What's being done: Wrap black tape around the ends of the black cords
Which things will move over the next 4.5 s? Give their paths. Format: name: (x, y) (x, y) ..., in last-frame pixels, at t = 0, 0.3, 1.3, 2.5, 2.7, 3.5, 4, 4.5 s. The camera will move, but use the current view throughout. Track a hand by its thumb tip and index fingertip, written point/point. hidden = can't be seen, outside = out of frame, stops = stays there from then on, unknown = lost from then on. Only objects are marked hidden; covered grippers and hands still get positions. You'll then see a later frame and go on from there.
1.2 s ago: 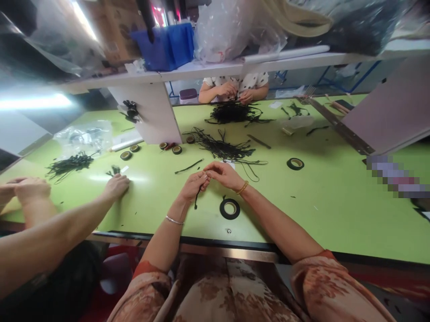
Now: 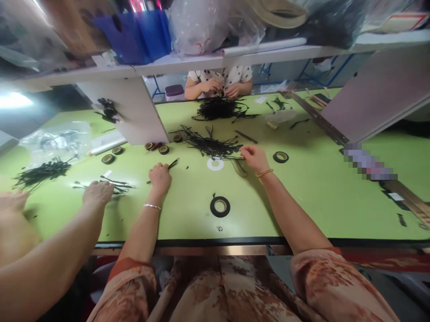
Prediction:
black tape roll: (220, 207) (220, 207) (220, 207) (220, 207) (220, 207) (215, 204) (208, 172) (206, 174)
taped black cord: (168, 167) (157, 171) (155, 175) hidden hidden hidden hidden hidden
taped black cord: (170, 164) (160, 166) (154, 173) hidden hidden hidden hidden hidden
looped black cord: (236, 158) (234, 158) (240, 154) (214, 159) (217, 160) (198, 162) (197, 165) (197, 166)
left hand: (166, 169)/(169, 169) (161, 170)/(160, 167) (207, 173)/(208, 172) unknown
right hand: (240, 150)/(239, 152) (239, 160)/(237, 157) (247, 140)/(244, 146) (230, 155)/(231, 154) (224, 161)/(226, 159) (215, 213)/(222, 208) (209, 178)/(213, 179) (205, 180)/(210, 181)

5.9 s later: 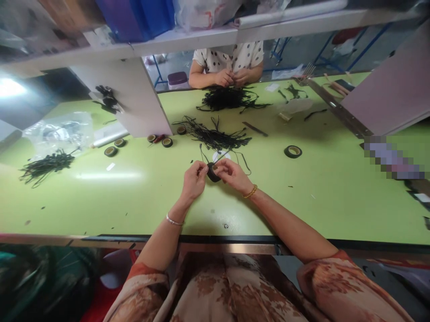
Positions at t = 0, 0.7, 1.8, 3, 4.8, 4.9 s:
black tape roll: (214, 174) (221, 170) (220, 169) (220, 176) hidden (206, 168)
looped black cord: (209, 165) (218, 178) (208, 166) (215, 169) hidden (204, 161)
left hand: (207, 169)/(207, 173) (218, 181)/(217, 184) (213, 173)/(210, 177) (215, 171)/(212, 177) unknown
right hand: (215, 174)/(216, 167) (223, 169)/(221, 162) (220, 177)/(222, 162) (216, 174)/(217, 175) (219, 79)/(216, 80) (220, 75)/(217, 77)

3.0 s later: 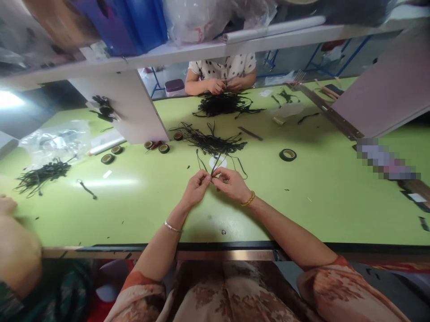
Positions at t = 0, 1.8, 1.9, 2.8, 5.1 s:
black tape roll: (216, 182) hidden (203, 176) hidden (215, 181)
looped black cord: (211, 174) hidden (200, 167) hidden (207, 173)
taped black cord: hidden (213, 93) (213, 92) (140, 193) (132, 220)
right hand: (212, 180)/(213, 180) (214, 87)/(211, 88) (215, 84)/(212, 85) (137, 185)/(132, 184) (145, 211)/(142, 208)

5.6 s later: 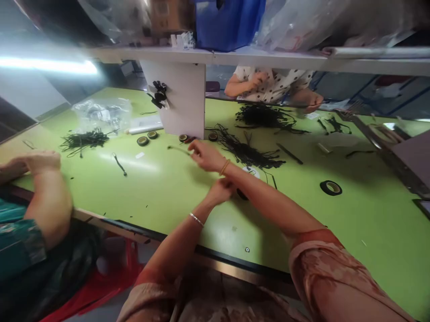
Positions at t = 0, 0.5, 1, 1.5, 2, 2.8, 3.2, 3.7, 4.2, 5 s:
black tape roll: (243, 193) (245, 189) (242, 177) (256, 193) (259, 183) (264, 186) (261, 192) (253, 188) (255, 190) (256, 205)
looped black cord: (238, 179) (238, 179) (240, 169) (259, 190) (249, 179) (246, 178) (244, 177) (245, 174) (244, 176) (250, 178)
taped black cord: (181, 149) (264, 135) (300, 131) (300, 131) hidden hidden hidden hidden hidden hidden
left hand: (237, 185)/(234, 189) (235, 185)/(234, 188) (236, 176)/(233, 179) (255, 195)/(253, 197) (248, 195)/(248, 201) (247, 194)/(243, 199) (241, 191)/(238, 194) (243, 179)/(236, 185) (245, 184)/(237, 192) (258, 204)/(245, 206)
right hand: (194, 156)/(191, 152) (268, 126)/(269, 124) (264, 173)/(264, 173) (259, 185)/(251, 179) (267, 187)/(258, 172) (273, 197)/(263, 175) (261, 203)/(259, 181) (249, 198)/(250, 189) (261, 190)/(263, 187) (261, 201)/(251, 194)

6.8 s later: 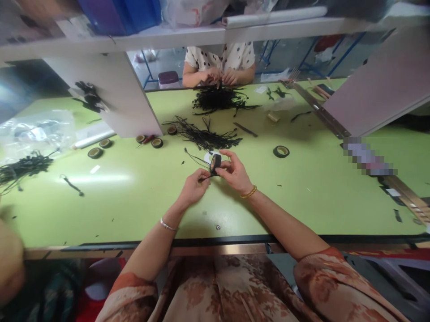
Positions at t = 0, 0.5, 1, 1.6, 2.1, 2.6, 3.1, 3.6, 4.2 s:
black tape roll: (216, 165) (214, 165) (209, 175) (210, 172) (211, 174) (216, 177) (215, 174) (218, 174) (209, 173)
looped black cord: (208, 174) (206, 170) (204, 167) (201, 164) (202, 166) (210, 175) (209, 173) (206, 169) (199, 165)
right hand: (215, 170)/(219, 153) (213, 174)/(217, 156) (215, 185)/(213, 171) (218, 182)/(213, 177) (210, 183)/(211, 178) (242, 152)/(213, 169) (213, 179)/(215, 169) (223, 181)/(224, 163) (213, 183)/(212, 174)

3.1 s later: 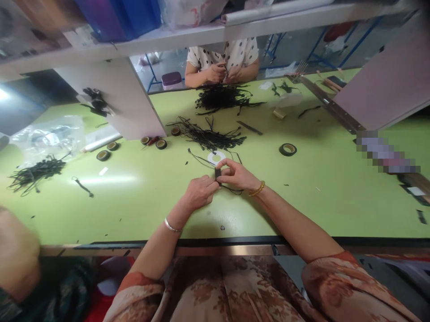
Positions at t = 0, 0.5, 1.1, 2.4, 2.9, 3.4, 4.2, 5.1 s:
black tape roll: (218, 174) (222, 175) (212, 173) (223, 173) (215, 174) (214, 174) (214, 178) (220, 184)
looped black cord: (213, 174) (210, 170) (203, 165) (210, 168) (205, 166) (205, 166) (207, 167) (221, 178)
left hand: (218, 187)/(213, 194) (214, 181)/(211, 187) (203, 167)/(199, 177) (217, 185)/(215, 190) (205, 167)/(201, 176) (204, 168)/(201, 178) (205, 175)/(203, 179) (218, 186)/(216, 189)
right hand: (216, 180)/(219, 170) (227, 182)/(227, 163) (216, 184)/(216, 174) (228, 178)/(224, 162) (222, 182)/(216, 172) (215, 183)/(216, 174) (216, 185)/(215, 181) (219, 175)/(216, 172)

